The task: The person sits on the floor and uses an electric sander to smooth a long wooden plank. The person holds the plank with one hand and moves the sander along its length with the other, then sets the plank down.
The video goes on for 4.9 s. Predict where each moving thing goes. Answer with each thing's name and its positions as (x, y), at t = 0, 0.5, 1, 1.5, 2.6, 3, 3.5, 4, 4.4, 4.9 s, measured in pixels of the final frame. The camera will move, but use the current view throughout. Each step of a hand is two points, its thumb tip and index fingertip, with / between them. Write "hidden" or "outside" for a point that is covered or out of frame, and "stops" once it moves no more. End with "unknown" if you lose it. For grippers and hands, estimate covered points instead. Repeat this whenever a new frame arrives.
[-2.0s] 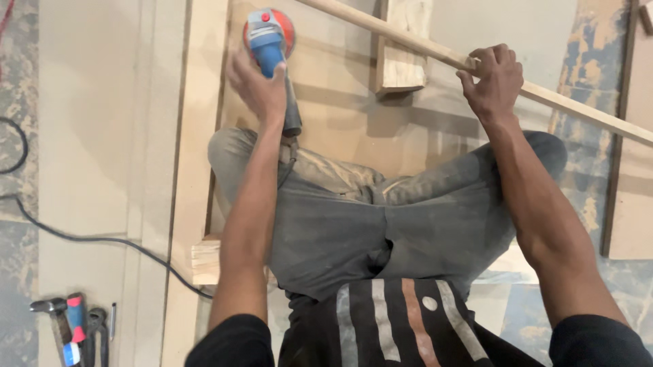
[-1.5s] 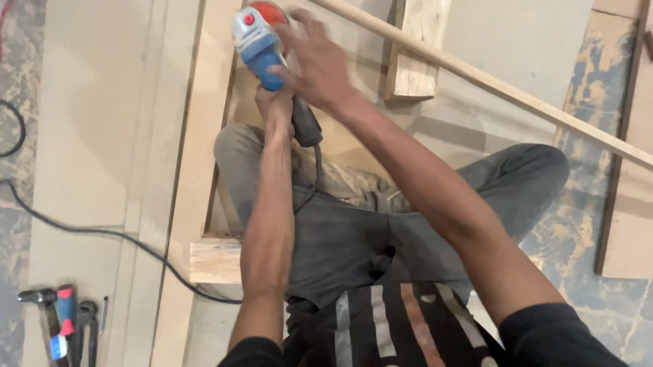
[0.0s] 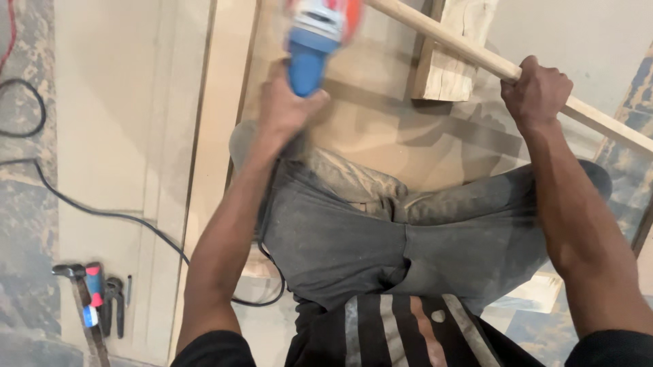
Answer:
blue electric sander with orange disc: (307, 66) (332, 79) (336, 86) (332, 77) (176, 25) (204, 28) (258, 46) (343, 64) (378, 76) (374, 77)
long thin wooden plank: (490, 61) (491, 60) (492, 61) (489, 57) (492, 46) (529, 72) (522, 63) (508, 63) (512, 67) (527, 72)
left hand: (322, 92)/(298, 65) (337, 107)/(312, 71) (341, 108)/(320, 68) (339, 101)/(312, 63) (203, 25)/(189, 20) (231, 36)/(220, 18) (288, 54)/(272, 40) (362, 86)/(336, 57) (391, 99)/(370, 63) (393, 101)/(372, 71)
right hand: (508, 79)/(524, 84) (510, 83)/(523, 83) (509, 82)/(523, 80) (510, 84)/(518, 78) (509, 80)/(505, 71) (581, 124)/(603, 104) (531, 91)/(555, 79) (537, 87)/(542, 86) (530, 90)/(536, 87) (531, 92)/(539, 85)

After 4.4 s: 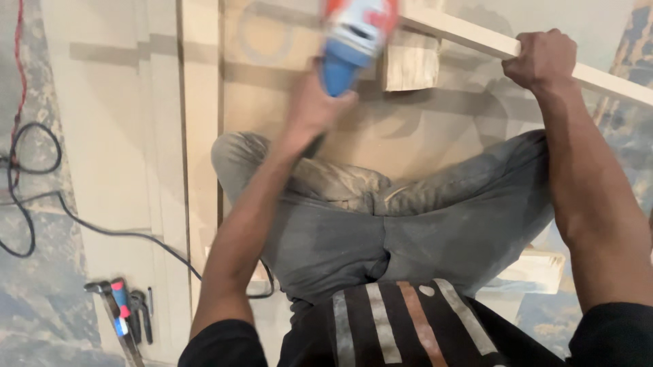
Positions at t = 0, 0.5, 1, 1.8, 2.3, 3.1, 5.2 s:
blue electric sander with orange disc: (340, 71) (337, 73) (269, 54) (300, 58) (253, 47) (227, 43) (207, 24)
long thin wooden plank: (485, 40) (496, 43) (493, 43) (478, 52) (497, 59) (496, 45) hidden
left hand: (352, 93)/(329, 60) (354, 95)/(332, 67) (291, 69)/(269, 53) (323, 72)/(306, 59) (278, 57)/(262, 43) (255, 58)/(237, 48) (238, 40)/(228, 34)
right hand: (514, 60)/(520, 55) (515, 62)/(523, 53) (519, 63)/(524, 55) (463, 89)/(489, 38) (419, 87)/(460, 23) (524, 69)/(533, 64) unknown

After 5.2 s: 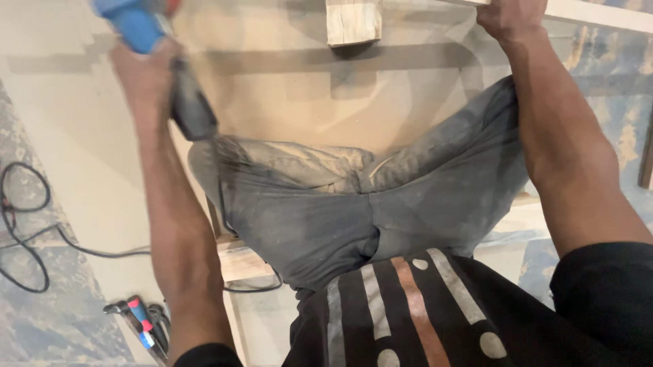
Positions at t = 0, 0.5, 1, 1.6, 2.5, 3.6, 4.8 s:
blue electric sander with orange disc: (143, 33) (319, 47) (249, 39) (149, 23) (154, 28) (211, 33) (391, 51)
left hand: (180, 43)/(168, 39) (330, 71)/(307, 44) (274, 59)/(255, 45) (183, 31)/(175, 36) (184, 28)/(177, 34) (242, 42)/(217, 32) (386, 76)/(357, 41)

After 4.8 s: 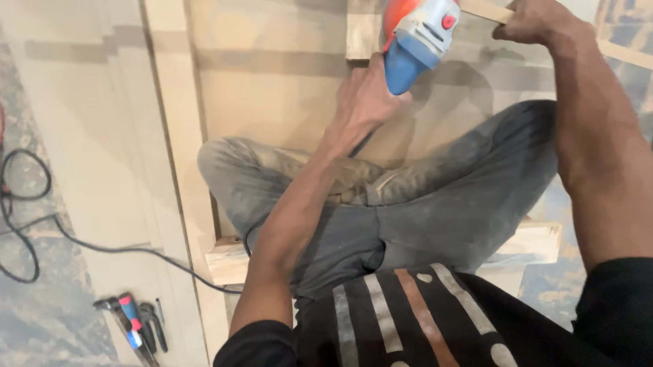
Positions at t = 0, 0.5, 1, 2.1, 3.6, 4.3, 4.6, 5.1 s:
blue electric sander with orange disc: (405, 66) (127, 9) (371, 55) (198, 19) (356, 69) (385, 73) (241, 28) (357, 63)
long thin wooden plank: (485, 10) (478, 3) (476, 1) (475, 11) (471, 16) stops
left hand: (398, 90)/(372, 54) (165, 15)/(156, 16) (372, 83)/(346, 48) (229, 32)/(215, 27) (357, 94)/(334, 58) (383, 100)/(359, 68) (265, 44)/(248, 35) (362, 87)/(341, 59)
right hand: (497, 33)/(512, 24) (503, 34)/(519, 30) (501, 34)/(515, 29) (494, 32)/(506, 27) (499, 38)/(507, 30) (496, 40)/(502, 32) stops

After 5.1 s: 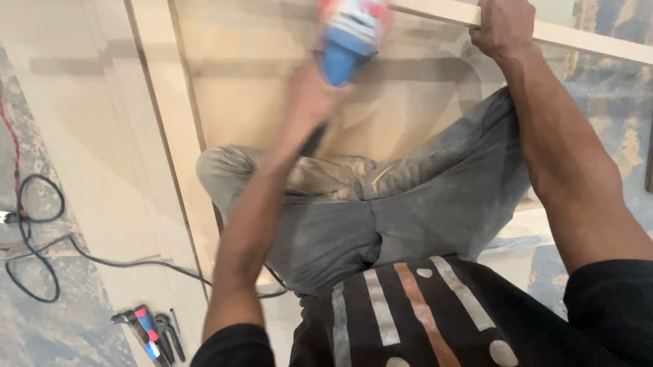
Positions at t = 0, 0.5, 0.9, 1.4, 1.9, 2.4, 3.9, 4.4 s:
blue electric sander with orange disc: (340, 61) (121, 16) (271, 44) (207, 32) (328, 61) (126, 39) (377, 64) (109, 20)
long thin wooden plank: (451, 10) (451, 11) (451, 7) (456, 6) (455, 3) outside outside (453, 5)
left hand: (346, 84)/(325, 59) (153, 20)/(147, 26) (291, 66)/(280, 54) (234, 46)/(217, 37) (334, 84)/(310, 58) (137, 28)/(131, 36) (370, 86)/(348, 56) (154, 29)/(150, 31)

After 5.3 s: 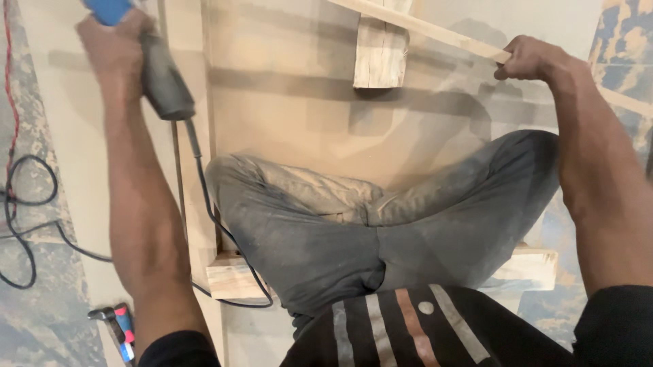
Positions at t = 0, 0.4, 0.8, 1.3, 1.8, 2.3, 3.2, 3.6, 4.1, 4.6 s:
blue electric sander with orange disc: (114, 12) (362, 102) (220, 53) (338, 96) (170, 40) (365, 94) (406, 98) (162, 48) (405, 109) (178, 48)
left hand: (151, 25)/(142, 26) (360, 121)/(339, 90) (249, 70)/(233, 62) (337, 121)/(316, 91) (204, 60)/(194, 56) (364, 118)/(346, 83) (396, 121)/(378, 90) (189, 44)/(181, 47) (394, 129)/(375, 100) (213, 56)/(193, 48)

